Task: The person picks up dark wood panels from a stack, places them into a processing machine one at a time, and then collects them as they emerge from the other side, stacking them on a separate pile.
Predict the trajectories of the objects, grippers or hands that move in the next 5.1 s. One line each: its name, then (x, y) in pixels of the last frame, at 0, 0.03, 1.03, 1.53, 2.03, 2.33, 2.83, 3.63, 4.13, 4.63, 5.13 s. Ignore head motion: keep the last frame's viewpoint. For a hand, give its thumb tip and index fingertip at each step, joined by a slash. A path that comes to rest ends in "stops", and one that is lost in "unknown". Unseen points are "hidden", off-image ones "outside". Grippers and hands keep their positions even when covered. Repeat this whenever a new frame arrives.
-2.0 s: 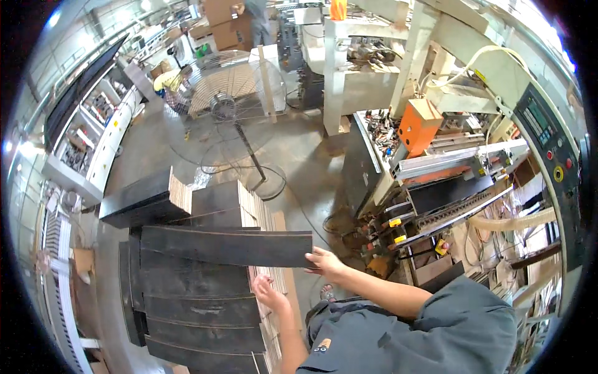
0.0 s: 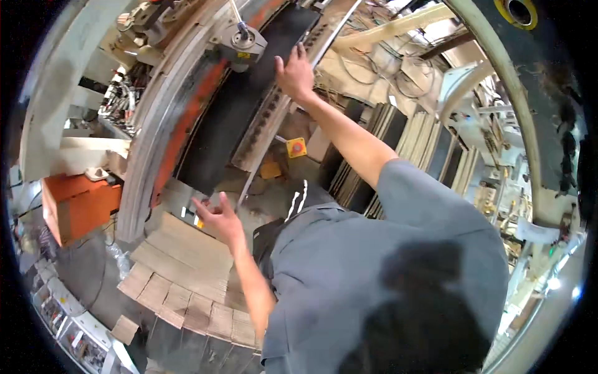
dark wood panels: (239, 98) (242, 99) (251, 99) (258, 103) (260, 105) (260, 106) (250, 102) (240, 96) stops

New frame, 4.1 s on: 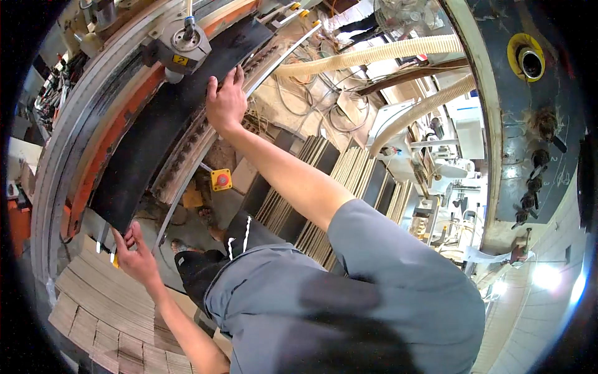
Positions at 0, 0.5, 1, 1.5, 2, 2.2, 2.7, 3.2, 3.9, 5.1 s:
dark wood panels: (168, 112) (167, 112) (167, 113) (180, 112) (215, 136) (238, 161) (351, 203) (402, 243) (410, 230) (410, 230)
left hand: (134, 224)/(113, 223) (135, 223)/(113, 223) (140, 221)/(118, 223) (146, 235)/(123, 227) (143, 239)/(116, 216) (145, 237)/(127, 217) (305, 272)/(299, 261) (373, 289)/(365, 281) (225, 264)/(220, 255) (115, 346)/(102, 349)
right hand: (214, 79)/(237, 70) (214, 79)/(237, 69) (214, 80)/(236, 71) (178, 135)/(181, 134) (214, 160)/(216, 154) (252, 181)/(246, 179) (346, 222)/(341, 219) (380, 250)/(399, 250) (378, 257)/(393, 250) (111, 334)/(114, 327)

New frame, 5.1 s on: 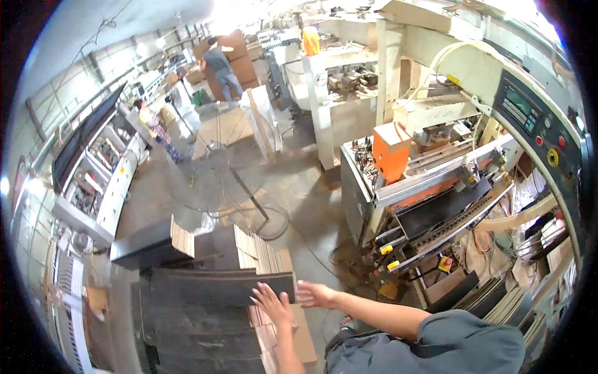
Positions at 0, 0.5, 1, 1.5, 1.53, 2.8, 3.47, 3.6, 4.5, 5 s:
dark wood panels: (221, 289) (290, 301) (432, 245) (437, 208) (437, 207) (441, 207) stops
left hand: (284, 294)/(264, 285) (258, 313)/(268, 303) (353, 270)/(361, 266) (391, 246)/(383, 245) (390, 246)/(379, 244) (415, 252)/(398, 237) (417, 253)/(397, 238) (415, 253)/(396, 238) (417, 251)/(395, 241) (405, 246)/(387, 240)
right hand: (302, 285)/(299, 289) (366, 290)/(368, 282) (473, 230)/(473, 230) (464, 200)/(464, 207) (465, 199)/(465, 206) (463, 207)/(472, 204) (463, 206)/(472, 204) (462, 207)/(472, 205) (461, 207)/(470, 205) (457, 205)/(467, 204)

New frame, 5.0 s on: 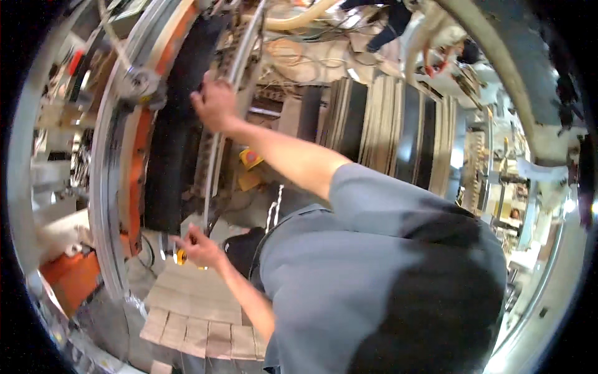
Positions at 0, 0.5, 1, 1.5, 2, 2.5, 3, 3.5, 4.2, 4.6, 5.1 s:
dark wood panels: (178, 122) (185, 111) (184, 111) (182, 113) (182, 112) (174, 121) (168, 139) (180, 137) (256, 164) (301, 182) (395, 173)
left hand: (191, 224)/(174, 233) (190, 223)/(169, 237) (189, 224)/(169, 237) (190, 224)/(168, 237) (192, 223)/(169, 235) (185, 228)/(169, 231) (195, 230)/(178, 222) (182, 239)/(168, 231) (186, 221)/(172, 211) (181, 213)/(168, 205) (371, 229)/(358, 218)
right hand: (195, 96)/(210, 73) (194, 96)/(209, 73) (192, 96)/(208, 73) (192, 96)/(208, 72) (193, 95)/(208, 73) (193, 93)/(208, 71) (190, 157)/(190, 156) (206, 153)/(206, 157) (295, 189)/(299, 193) (339, 209)/(338, 215) (394, 205)/(386, 210)

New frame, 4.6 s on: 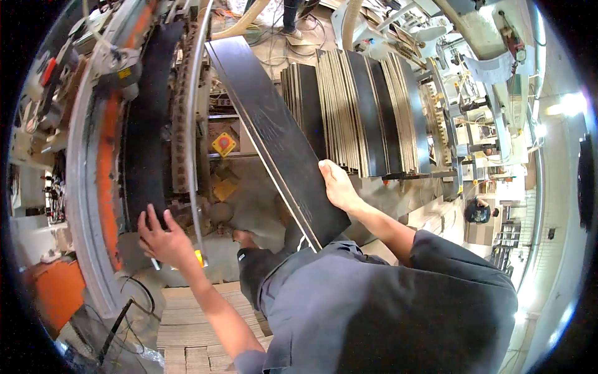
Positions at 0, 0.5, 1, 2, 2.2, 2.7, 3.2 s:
dark wood panels: (278, 142) (362, 115) (396, 115) (393, 117) stops
left hand: (164, 212)/(149, 206) (358, 178)/(342, 174) (383, 152)/(373, 148) (375, 158)/(368, 140) (370, 154)/(362, 137) (347, 179)/(340, 173) (324, 179)/(318, 174)
right hand: (322, 161)/(322, 172) (370, 153)/(365, 162) (391, 173)/(385, 177) (382, 176)/(376, 178) (376, 171)/(372, 171) (371, 184)/(367, 183) (356, 234)/(354, 235)

